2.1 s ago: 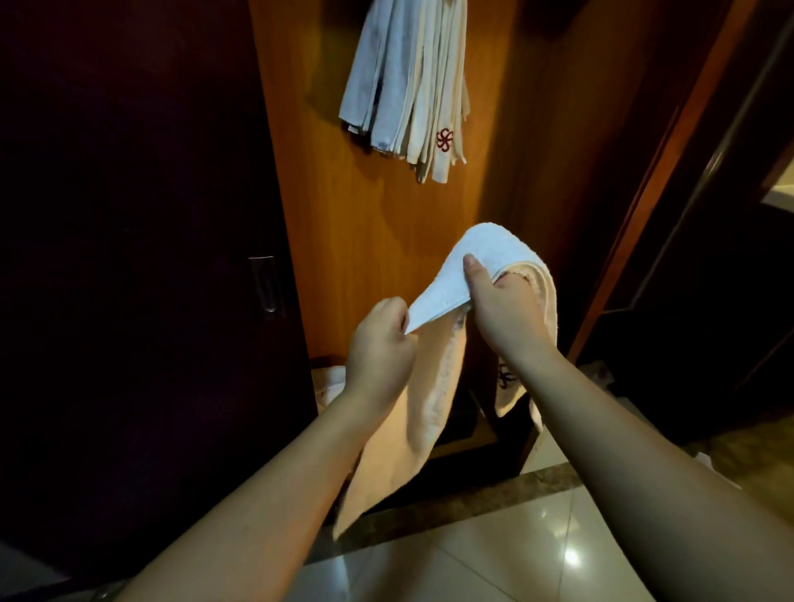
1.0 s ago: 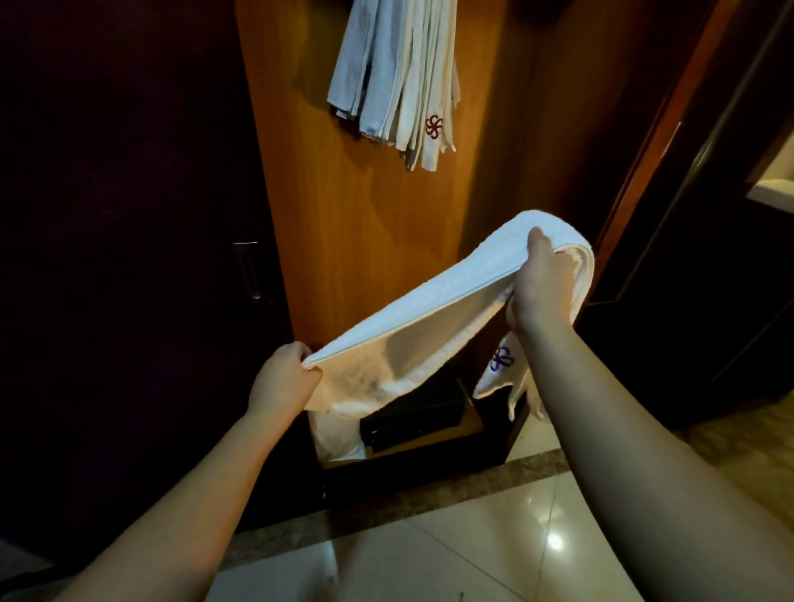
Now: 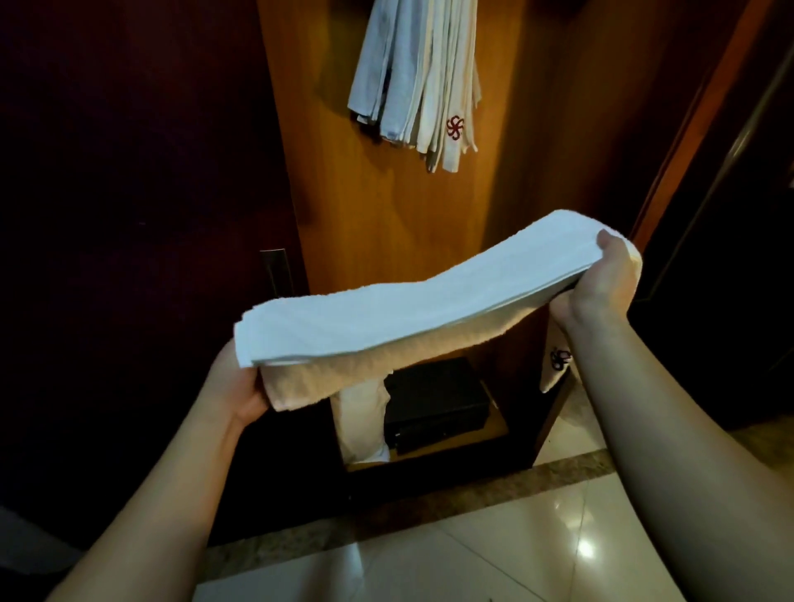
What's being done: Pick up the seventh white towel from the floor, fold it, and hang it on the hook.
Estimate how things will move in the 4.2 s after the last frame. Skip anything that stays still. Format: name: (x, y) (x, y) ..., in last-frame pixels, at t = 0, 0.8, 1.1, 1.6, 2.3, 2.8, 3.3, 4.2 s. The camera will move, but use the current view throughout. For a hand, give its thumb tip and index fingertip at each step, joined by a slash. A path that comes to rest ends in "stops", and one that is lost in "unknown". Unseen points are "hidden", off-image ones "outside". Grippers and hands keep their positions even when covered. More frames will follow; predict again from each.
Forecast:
white towel with blue flower: (509, 273) (512, 279) (517, 276) (529, 287) (518, 221) (505, 176) (580, 171) (530, 115)
left hand: (277, 319)/(307, 320) (301, 375)/(326, 365) (303, 379)/(337, 382) (334, 411)/(342, 408) (436, 452)/(432, 460) (567, 313)/(565, 290) (568, 246)/(534, 277) (422, 69)/(442, 110)
right hand: (587, 229)/(581, 247) (586, 244)/(568, 252) (586, 242)/(568, 251) (585, 252)/(586, 277) (534, 194)/(517, 196) (522, 103)/(498, 149) (619, 114)/(591, 135) (616, 89)/(588, 110)

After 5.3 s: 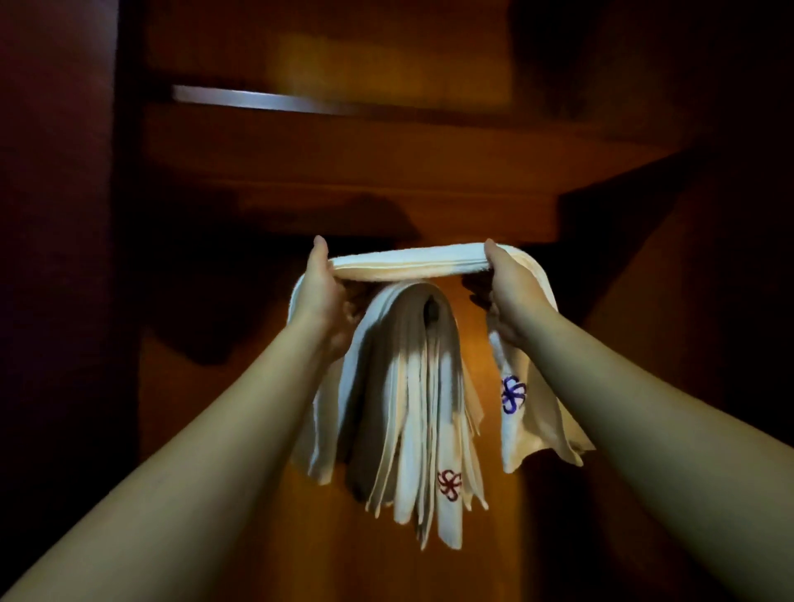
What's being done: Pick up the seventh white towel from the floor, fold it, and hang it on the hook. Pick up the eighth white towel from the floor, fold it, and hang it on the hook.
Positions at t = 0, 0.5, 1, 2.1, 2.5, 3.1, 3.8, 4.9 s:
white towel with blue flower: (416, 261) (413, 273) (424, 279) (423, 281) (427, 283) (418, 283) (418, 283) hidden
left hand: (328, 240)/(369, 267) (344, 246)/(385, 275) (390, 354)/(384, 354) (397, 445)/(395, 436) (405, 484)/(392, 446) outside outside unknown
right hand: (484, 246)/(469, 261) (474, 259)/(457, 275) (468, 336)/(472, 346) (442, 442)/(445, 420) (442, 485)/(441, 459) outside/(508, 588) unknown

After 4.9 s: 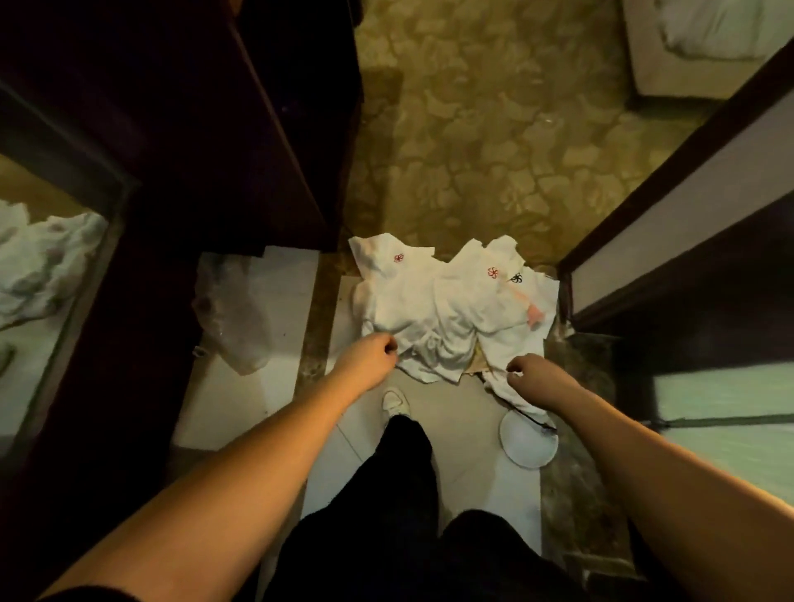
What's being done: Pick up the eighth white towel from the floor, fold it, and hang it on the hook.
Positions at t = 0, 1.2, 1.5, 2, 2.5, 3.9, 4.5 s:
white towel with red flower: (469, 304) (472, 295) (471, 296) (487, 278) (506, 221) hidden hidden
left hand: (394, 350)/(395, 350) (450, 296)/(440, 295) (446, 300)/(446, 299) (449, 284)/(447, 286) (501, 201)/(507, 217) unknown
right hand: (507, 374)/(508, 374) (498, 316)/(498, 321) (496, 312)/(494, 314) (502, 274)/(502, 269) (510, 204)/(510, 210) unknown

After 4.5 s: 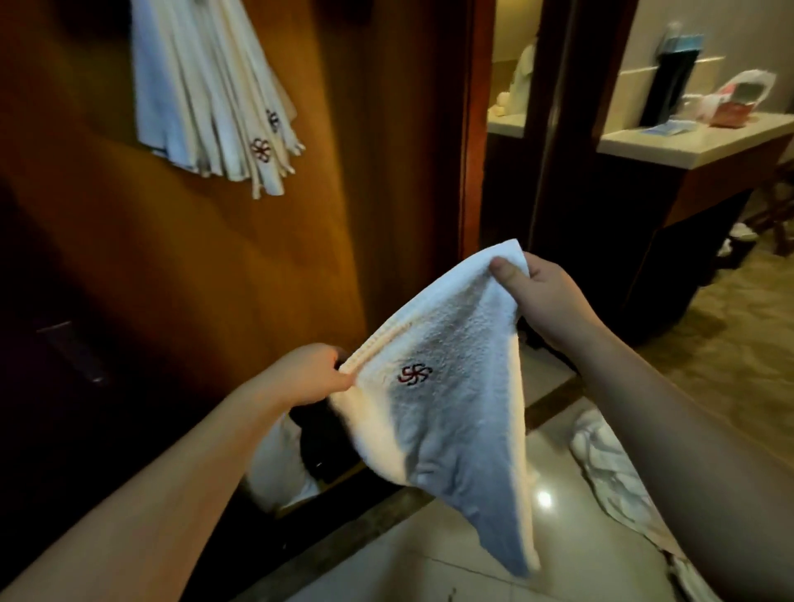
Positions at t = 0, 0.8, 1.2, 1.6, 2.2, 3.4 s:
white towel with red flower: (459, 416) (193, 542) (141, 594) outside outside outside
left hand: (355, 378)/(352, 373) (16, 462)/(18, 463) outside outside outside/(5, 527) (57, 559)/(119, 511)
right hand: (493, 256)/(485, 276) (331, 322)/(327, 343) (303, 329)/(291, 344) (186, 398)/(170, 420) (36, 528)/outside (134, 457)/(89, 488)

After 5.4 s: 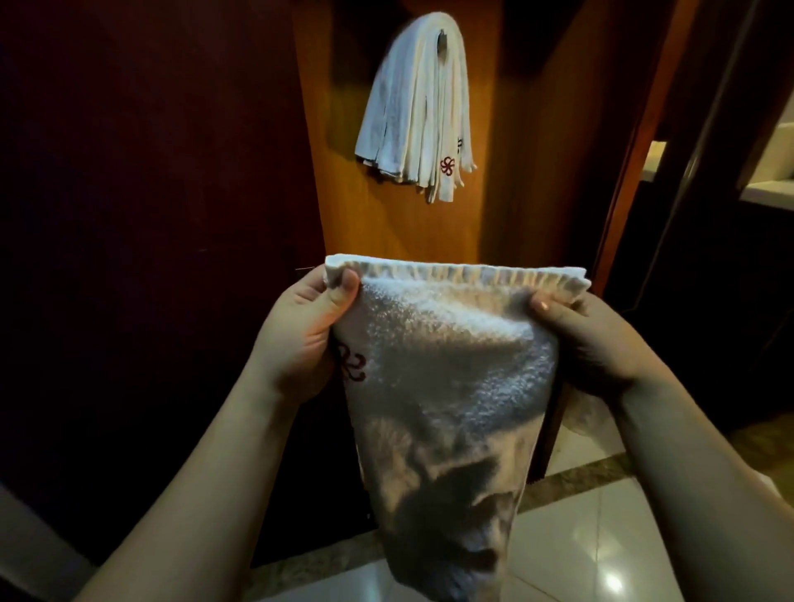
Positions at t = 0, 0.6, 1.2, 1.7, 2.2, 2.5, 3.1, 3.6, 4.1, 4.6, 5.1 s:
white towel with red flower: (447, 441) (433, 439) (418, 438) (411, 438) (423, 431) (412, 422) (395, 399) (405, 402) (403, 400) (410, 390) (421, 422)

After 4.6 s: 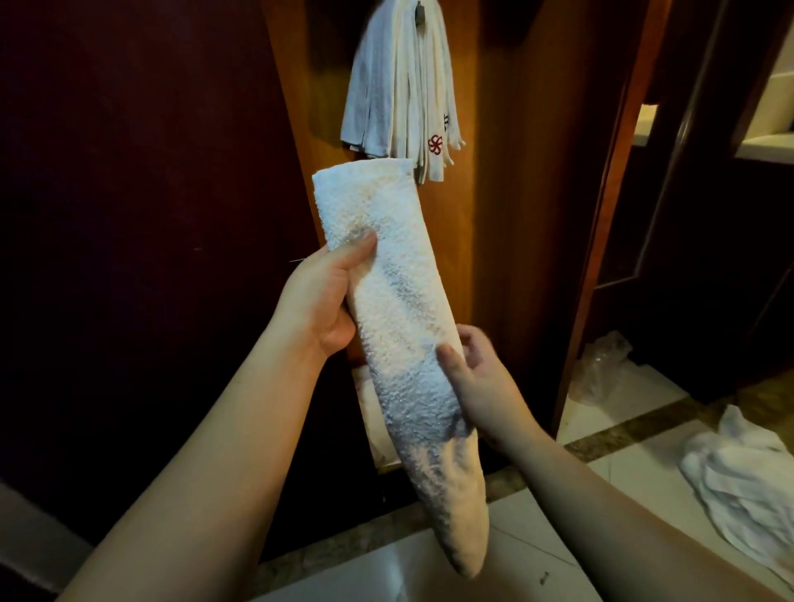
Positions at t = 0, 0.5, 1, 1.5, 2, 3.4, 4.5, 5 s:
white towel with red flower: (412, 370) (425, 401) (427, 418) (451, 340) (449, 293) (491, 217) (490, 239) (494, 230)
left hand: (376, 240)/(385, 237) (380, 251)/(382, 263) (385, 276)/(382, 291) (401, 324)/(442, 357) (419, 321)/(417, 314) (336, 306)/(331, 296) (331, 381)/(372, 380) (376, 402)/(391, 410)
right hand: (425, 343)/(433, 334) (439, 405)/(416, 409) (424, 422)/(416, 414) (456, 329)/(436, 337) (455, 277)/(449, 293) (567, 162)/(578, 155) (551, 173)/(527, 178) (537, 173)/(510, 183)

